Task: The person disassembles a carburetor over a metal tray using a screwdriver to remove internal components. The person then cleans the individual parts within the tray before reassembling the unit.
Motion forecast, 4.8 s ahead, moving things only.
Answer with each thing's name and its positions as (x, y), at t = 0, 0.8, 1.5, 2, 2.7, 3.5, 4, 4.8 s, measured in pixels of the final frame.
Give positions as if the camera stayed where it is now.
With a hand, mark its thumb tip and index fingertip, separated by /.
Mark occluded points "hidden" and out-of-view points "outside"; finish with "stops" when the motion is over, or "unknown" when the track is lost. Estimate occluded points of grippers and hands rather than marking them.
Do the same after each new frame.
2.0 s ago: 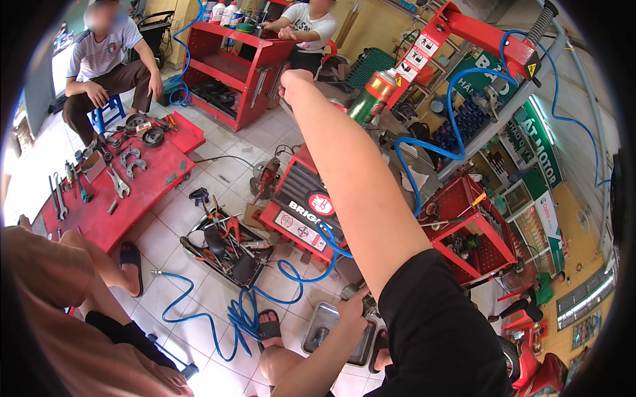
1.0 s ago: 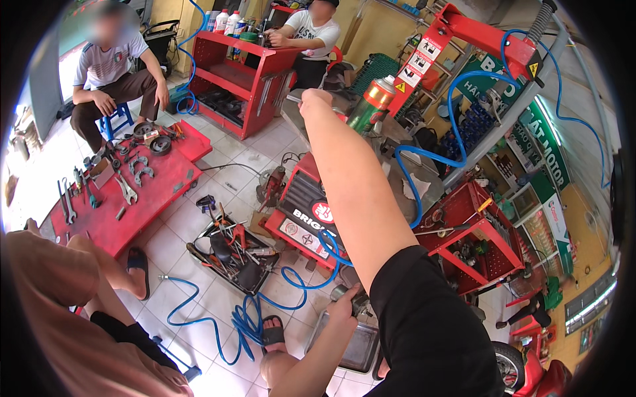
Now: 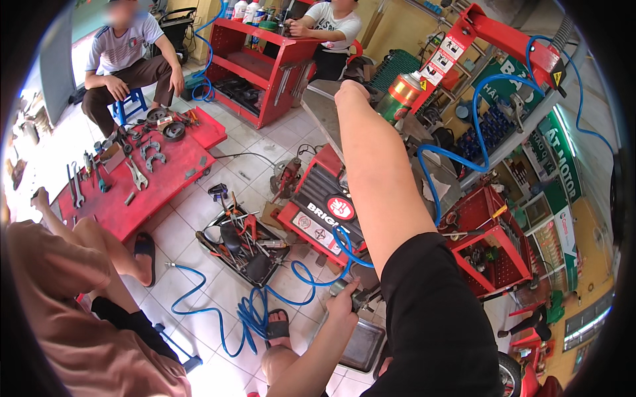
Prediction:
metal carburetor unit with cylindrical body: (349, 293) (360, 291) (380, 306) (380, 312) (364, 309) (361, 304) (368, 308) (373, 322)
long blue-handled screwdriver: hidden hidden (429, 308) (415, 317) (392, 327) (434, 317) (379, 326) (343, 289)
small dirty rag: hidden hidden hidden (376, 280) (376, 280) (376, 280) (376, 280) (347, 275)
left hand: (357, 280)/(353, 283) (366, 277)/(362, 279) (390, 295)/(383, 300) (390, 302)/(380, 303) (365, 287)/(366, 294) (366, 282)/(367, 286) (371, 286)/(370, 294) (376, 307)/(373, 313)
right hand: (345, 88)/(348, 88) (307, 48)/(307, 51) (424, 324)/(429, 310) (415, 327)/(411, 329) (393, 341)/(388, 343) (433, 317)/(423, 319) (381, 334)/(381, 333) (344, 297)/(347, 284)

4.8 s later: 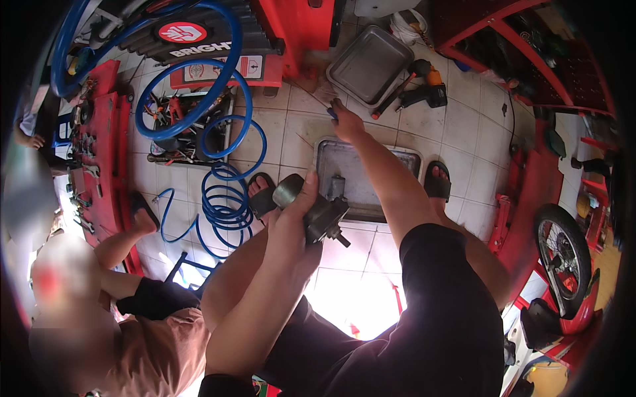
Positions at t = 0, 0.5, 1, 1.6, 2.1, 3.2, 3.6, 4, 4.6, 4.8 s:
metal carburetor unit with cylindrical body: (314, 208) (307, 184) (269, 178) (328, 202) (342, 210) (366, 213) (371, 219) (380, 217) stops
long blue-handled screwdriver: (331, 110) (400, 163) (124, 203) (191, 158) (358, 133) (198, 187) (278, 160) (416, 166) (19, 203) (65, 201)
small dirty rag: (321, 89) (386, 159) (223, 81) (251, 98) (373, 119) (260, 110) (306, 100) (433, 149) (62, 126) (85, 142)
left hand: (308, 175)/(319, 182) (300, 153)/(308, 159) (253, 152)/(270, 158) (332, 188)/(331, 197) (353, 201)/(341, 207) (382, 214)/(365, 211) (388, 219)/(368, 217) (396, 223)/(376, 217) (394, 213)/(378, 208) (397, 219)/(379, 211)
right hand: (336, 121)/(334, 100) (409, 193)/(406, 166) (190, 285)/(155, 185) (217, 185)/(206, 156) (379, 155)/(368, 136) (223, 201)/(218, 184) (309, 176)/(304, 164) (417, 172)/(418, 168) (29, 212)/(27, 189) (73, 214)/(68, 185)

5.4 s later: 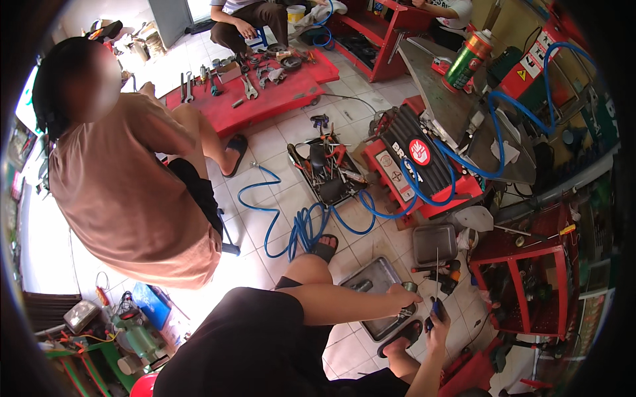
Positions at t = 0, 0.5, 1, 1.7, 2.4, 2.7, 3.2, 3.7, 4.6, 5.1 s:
metal carburetor unit with cylindrical body: (407, 298) (407, 299) (405, 298) (404, 285) (404, 283) (393, 277) (383, 289) (380, 291) (373, 295) (378, 324)
long blue-handled screwdriver: (437, 296) (406, 319) (396, 317) (402, 308) (405, 310) (442, 304) (463, 313) (466, 318) (465, 312) (406, 315)
left hand: (420, 300)/(404, 299) (420, 297)/(408, 298) (421, 296)/(409, 293) (420, 277)/(415, 278) (419, 277)/(413, 278) (408, 271)/(402, 273) (400, 288)/(395, 288) (387, 305)/(380, 299) (382, 294)/(377, 295) (384, 310)/(387, 316)
right hand: (432, 309)/(434, 299) (401, 321)/(402, 316) (393, 323)/(393, 317) (407, 325)/(403, 311) (408, 325)/(404, 316) (432, 320)/(433, 314) (448, 328)/(452, 319) (456, 329)/(458, 323) (458, 318)/(462, 310) (409, 318)/(410, 312)

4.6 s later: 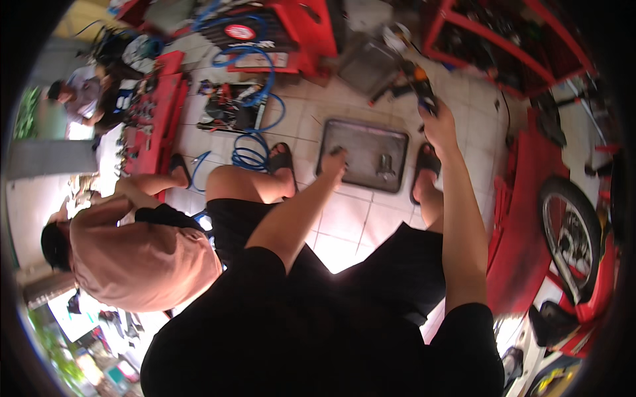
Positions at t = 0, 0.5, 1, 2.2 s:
metal carburetor unit with cylindrical body: (340, 159) (355, 182) (349, 194) (336, 189)
long blue-handled screwdriver: (425, 97) (360, 153) (372, 206) (367, 200)
left hand: (347, 151)/(346, 155) (343, 165)/(356, 168) (338, 177)/(352, 178) (327, 170)/(341, 169)
right hand: (421, 109)/(424, 98) (364, 153)/(363, 147) (379, 198)/(375, 198) (373, 181)/(372, 180)

